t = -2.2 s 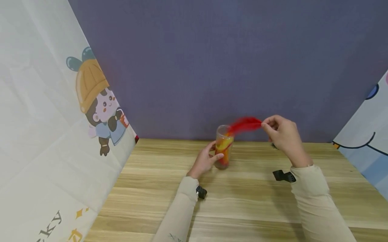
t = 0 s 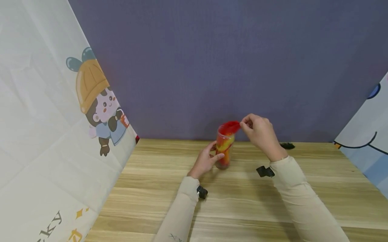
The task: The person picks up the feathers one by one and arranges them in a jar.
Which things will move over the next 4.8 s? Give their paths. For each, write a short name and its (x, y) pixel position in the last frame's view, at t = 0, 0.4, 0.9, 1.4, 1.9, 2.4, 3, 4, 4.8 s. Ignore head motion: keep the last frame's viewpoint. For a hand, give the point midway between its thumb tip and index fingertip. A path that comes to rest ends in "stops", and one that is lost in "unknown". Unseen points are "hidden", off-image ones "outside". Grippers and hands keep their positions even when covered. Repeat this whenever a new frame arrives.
red feather: (229, 128) (229, 129) (227, 128) (226, 133) (224, 139) (223, 141) stops
right hand: (244, 125) (244, 125) (245, 127) (239, 128) (235, 131) (234, 132) (232, 133) (267, 143) (301, 148)

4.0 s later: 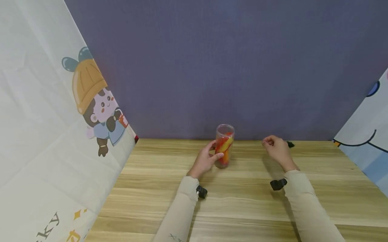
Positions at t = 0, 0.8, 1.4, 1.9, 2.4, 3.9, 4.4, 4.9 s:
black feather: (290, 144) (290, 144) (290, 144) hidden hidden (270, 131) (268, 128) (262, 125)
right hand: (266, 142) (300, 147) (300, 145) unknown

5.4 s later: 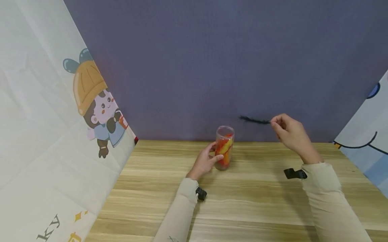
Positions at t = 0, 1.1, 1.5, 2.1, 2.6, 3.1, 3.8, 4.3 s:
black feather: (255, 120) (242, 127) (239, 129) (231, 131) (228, 135) (225, 138) stops
right hand: (274, 123) (259, 126) (254, 127) (245, 128) (240, 130) (236, 131) (240, 132) (248, 135)

